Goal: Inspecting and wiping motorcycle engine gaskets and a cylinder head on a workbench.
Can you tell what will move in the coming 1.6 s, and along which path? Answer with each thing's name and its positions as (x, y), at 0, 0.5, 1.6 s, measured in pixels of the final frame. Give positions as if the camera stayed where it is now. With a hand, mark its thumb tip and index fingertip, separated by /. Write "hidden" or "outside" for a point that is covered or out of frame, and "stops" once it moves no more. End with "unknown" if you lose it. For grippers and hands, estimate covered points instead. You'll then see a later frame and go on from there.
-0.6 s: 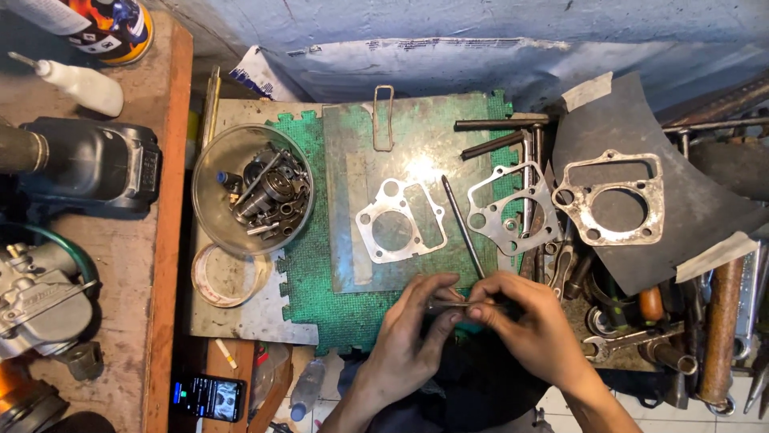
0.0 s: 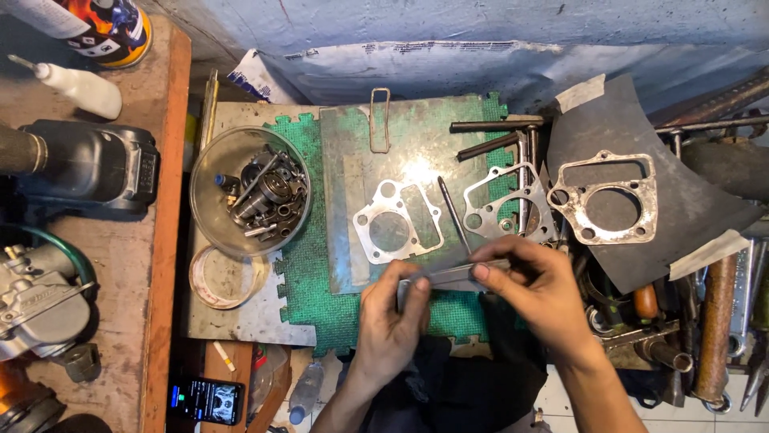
thin flat gray strip: (452, 275) (426, 231) (469, 269)
left hand: (430, 283)/(434, 286) (404, 265)/(416, 258) (453, 290)/(459, 277)
right hand: (477, 279)/(476, 261) (467, 299)/(464, 280) (487, 261)/(482, 254)

